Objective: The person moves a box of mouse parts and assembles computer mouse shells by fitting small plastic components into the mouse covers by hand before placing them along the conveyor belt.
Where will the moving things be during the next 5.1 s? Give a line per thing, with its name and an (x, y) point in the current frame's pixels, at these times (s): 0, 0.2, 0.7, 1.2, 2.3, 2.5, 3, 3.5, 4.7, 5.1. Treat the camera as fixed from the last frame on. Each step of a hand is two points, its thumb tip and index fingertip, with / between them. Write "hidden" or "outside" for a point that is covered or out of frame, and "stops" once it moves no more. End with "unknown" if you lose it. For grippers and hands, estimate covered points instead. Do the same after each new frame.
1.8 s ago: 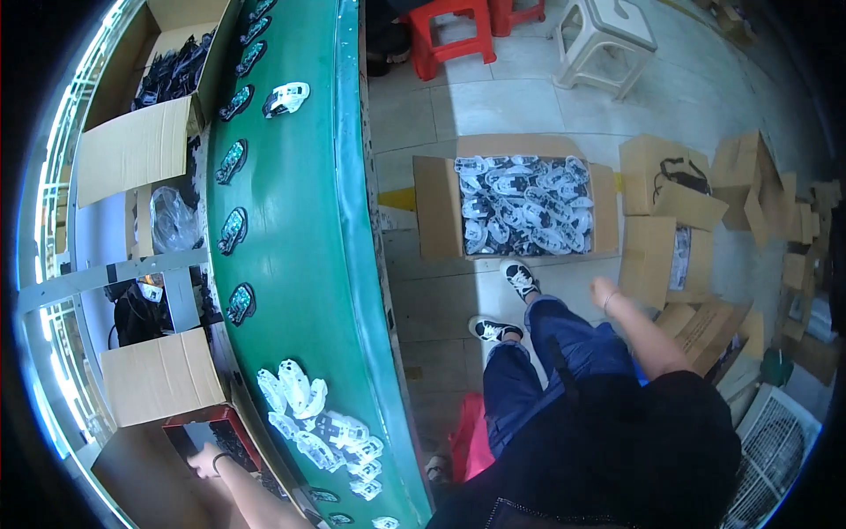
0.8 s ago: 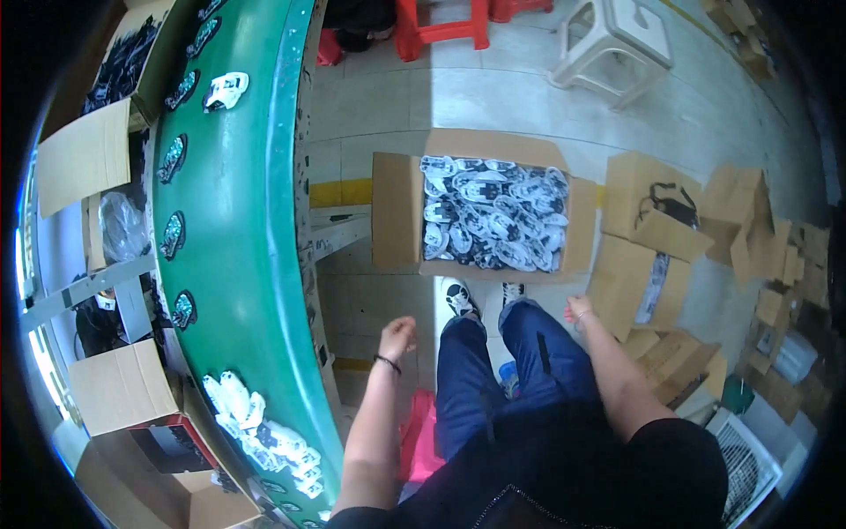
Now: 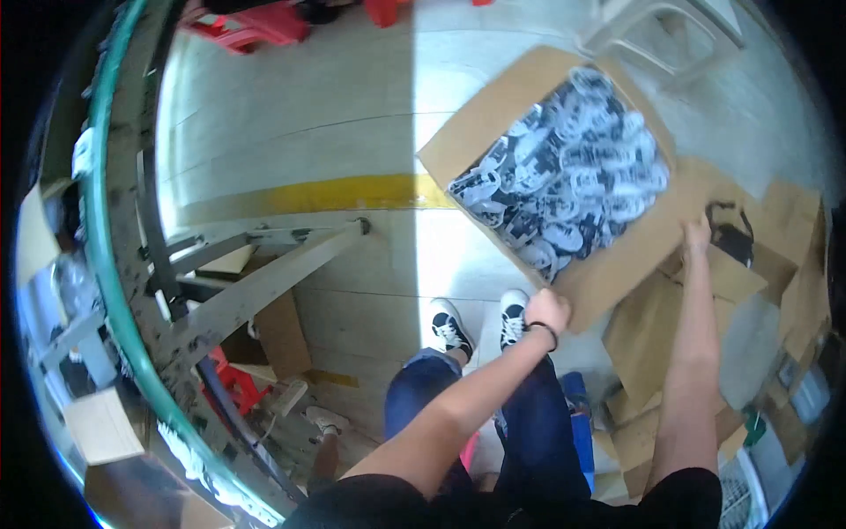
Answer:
cardboard box of mouse shells: (562, 181) (605, 175) (600, 143) stops
small black plastic part: hidden hidden hidden hidden hidden hidden hidden hidden (426, 8) (382, 119)
left hand: (556, 295)/(547, 303) (631, 319)/(626, 317) (432, 218)/(431, 216) (354, 81)/(355, 81) (365, 37)/(355, 26) (360, 35)/(352, 24) (361, 54)/(363, 44) (374, 14)/outside (422, 5)/(423, 1) (383, 107)/(388, 101)
right hand: (678, 226)/(683, 214) (683, 249)/(707, 231) (571, 302)/(567, 287) (510, 139)/(505, 127) (558, 163)/(557, 153) (557, 164)/(556, 156) (565, 158)/(566, 131) (567, 156)/(569, 132) (543, 138)/(549, 120) (626, 119)/(652, 115)

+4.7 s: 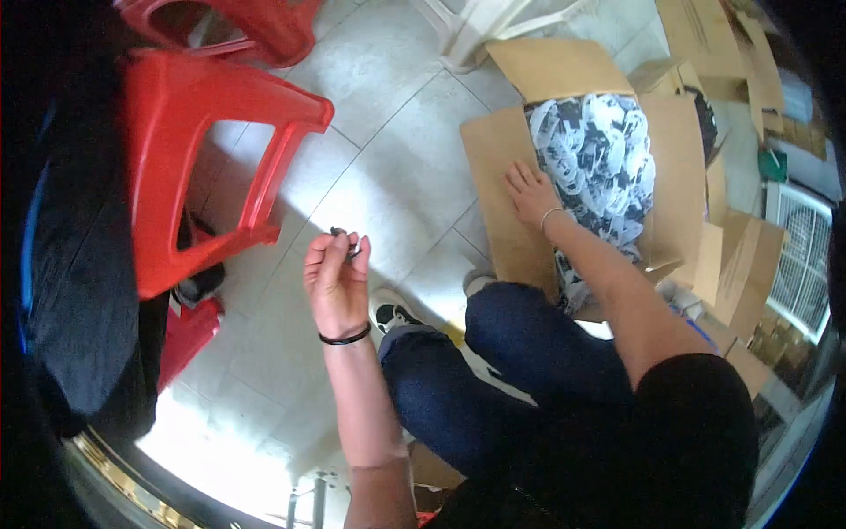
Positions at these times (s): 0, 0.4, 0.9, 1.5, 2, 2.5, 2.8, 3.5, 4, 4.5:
white and black mouse shell: hidden hidden (630, 117) outside outside outside outside outside outside outside
small black plastic part: (345, 243) (445, 379) (466, 373) hidden hidden hidden hidden hidden hidden hidden
left hand: (336, 245)/(329, 235) (433, 370)/(424, 357) (467, 377)/(465, 364) outside outside outside outside outside outside outside
right hand: (518, 202)/(509, 179) (574, 119)/(594, 97) (603, 131)/(613, 120) (599, 528)/(582, 507) outside outside outside outside outside outside

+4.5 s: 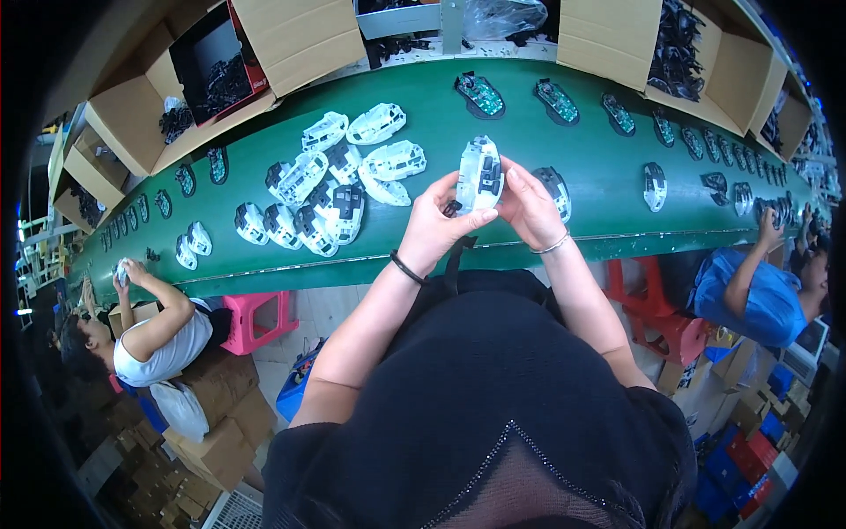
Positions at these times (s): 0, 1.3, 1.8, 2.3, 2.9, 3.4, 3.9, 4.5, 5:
white and black mouse shell: (478, 176) (616, 174) stops
white and black mouse shell: (554, 192) (554, 192) (549, 196) (378, 183) (201, 262) (189, 254) (187, 233) (185, 216) (198, 221)
small black plastic part: hidden (487, 198) (577, 199) (505, 170) (225, 174) hidden hidden hidden hidden
small black plastic part: hidden hidden hidden hidden hidden hidden (228, 55) (215, 195) (218, 207)
left hand: (493, 213)/(470, 173) (487, 187)/(493, 166) (541, 192)/(524, 185) (355, 189)/(385, 165) (205, 273)/(210, 237) (189, 254)/(194, 233) (184, 225)/(198, 209) (208, 227)/(193, 192) (214, 233)/(216, 187)
right hand: (511, 171)/(487, 154) (512, 206)/(517, 190) (578, 203)/(578, 198) (515, 174)/(505, 167) (225, 169)/(228, 167) (219, 77)/(220, 76) (222, 54)/(221, 47) (215, 187)/(211, 176) (219, 205)/(220, 201)

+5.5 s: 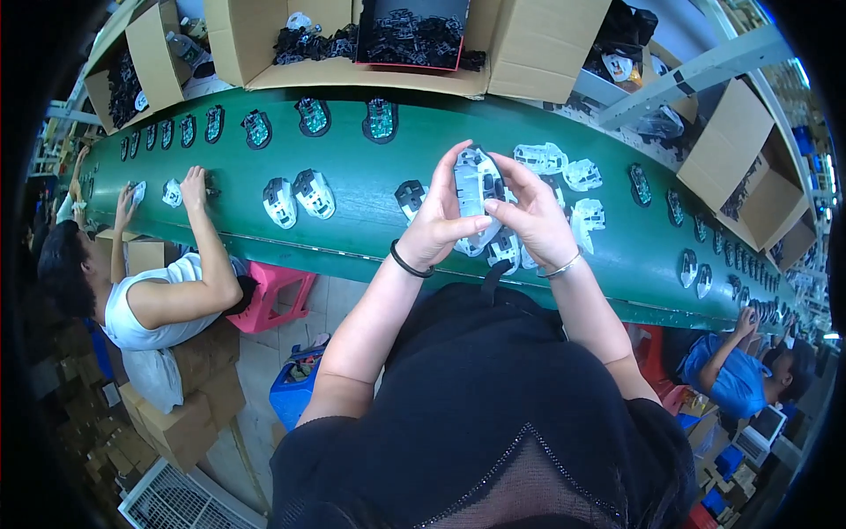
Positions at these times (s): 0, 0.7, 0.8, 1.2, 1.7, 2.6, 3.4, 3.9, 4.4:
white and black mouse shell: (477, 192) (526, 200) (539, 208) (613, 237) (674, 265) stops
white and black mouse shell: (582, 175) (582, 175) (582, 175) (582, 175) (582, 175) (549, 143) (360, 157) (369, 134) (413, 176)
small black plastic part: hidden hidden hidden hidden hidden hidden (417, 45) (427, 47) (476, 146)
left hand: (490, 224)/(470, 144) (518, 222)/(513, 165) (524, 217)/(524, 172) (555, 236)/(541, 217) (533, 261)/(523, 211) (433, 221)/(422, 188) (342, 150)/(368, 140) (355, 142)/(370, 127) (394, 158)/(423, 144)
right hand: (486, 207)/(486, 159) (520, 211)/(521, 173) (548, 209)/(539, 176) (605, 250)/(614, 227) (591, 242)/(611, 196) (568, 152)/(558, 142) (423, 52)/(424, 44) (436, 50)/(429, 34) (482, 154)/(480, 134)

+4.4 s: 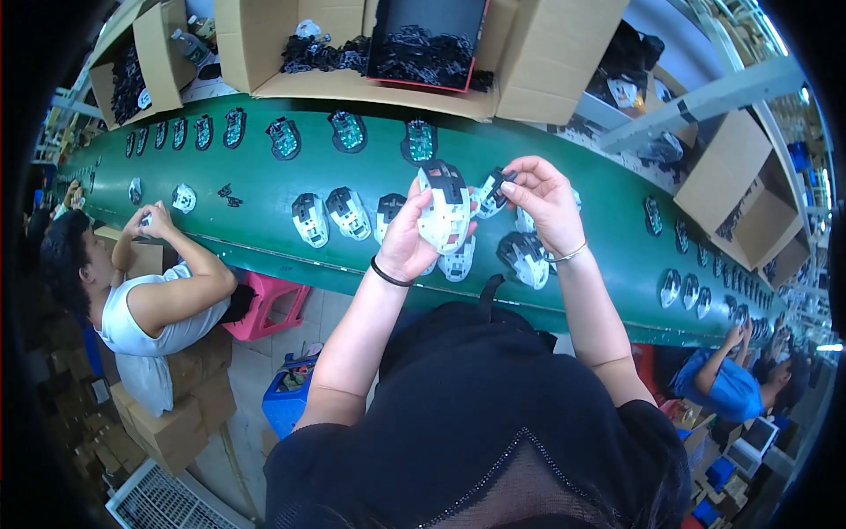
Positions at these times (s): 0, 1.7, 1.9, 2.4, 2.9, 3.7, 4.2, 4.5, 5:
white and black mouse shell: (443, 206) (466, 214) (463, 211) (376, 216) (284, 209) (326, 191) (373, 205) (407, 202) (487, 208)
small black plastic part: (501, 179) (467, 213) (463, 210) hidden hidden hidden hidden hidden hidden
small black plastic insert: hidden hidden hidden hidden hidden (357, 200) (396, 199) (421, 198) (475, 212)
left hand: (422, 184)/(448, 172) (429, 209)/(462, 189) (428, 204)/(457, 188) (376, 209)/(387, 194) (281, 217)/(293, 199) (354, 211)/(352, 169) (398, 220)/(386, 174) (417, 219)/(405, 170) (471, 231)/(468, 189)
right hand: (507, 187)/(505, 167) (460, 235)/(473, 185) (459, 229)/(469, 184) (393, 179)/(389, 163) (345, 53)/(349, 56) (379, 197)/(358, 189) (418, 198)/(407, 176) (446, 208)/(453, 169) (482, 230)/(490, 198)

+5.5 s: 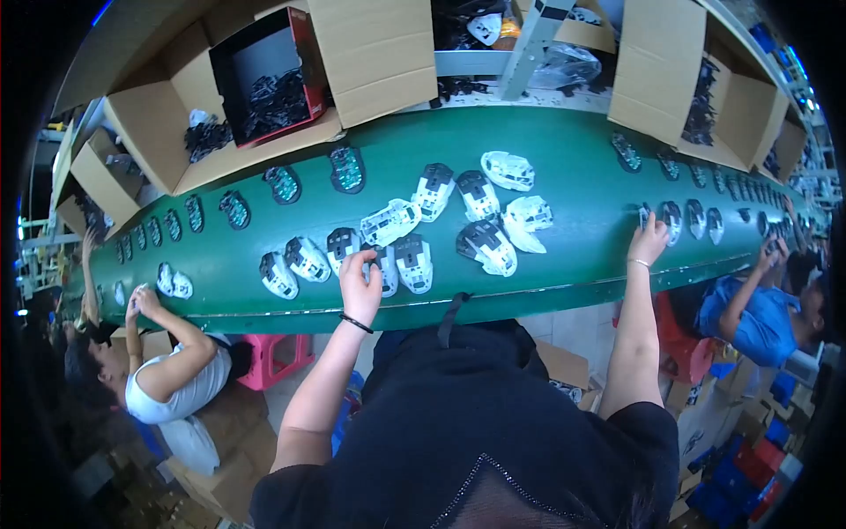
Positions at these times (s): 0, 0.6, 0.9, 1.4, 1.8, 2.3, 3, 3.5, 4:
white and black mouse shell: (508, 169) (499, 168) (466, 153) (185, 254) (189, 235) (188, 250) stops
white and black mouse shell: (527, 221) (519, 215) (543, 196) (212, 260) (220, 255) (214, 260) stops
white and black mouse shell: (390, 221) (390, 221) (390, 221) (390, 221) (390, 221) (390, 221) (390, 221) (293, 247) (242, 253)
left hand: (375, 268)/(375, 258) (488, 177)/(495, 158) (459, 167)/(455, 160) (192, 260)/(190, 260) (193, 244)/(193, 242) (253, 258)/(249, 250) (307, 276)/(298, 245) (306, 269)/(293, 232) (260, 273)/(238, 236)
right hand: (638, 227)/(649, 209) (524, 245)/(524, 214) (545, 221)/(544, 198) (217, 264)/(217, 260) (221, 247)/(233, 242) (456, 260)/(462, 239) (378, 256)/(391, 220) (329, 236)/(323, 238) (273, 251)/(260, 262)

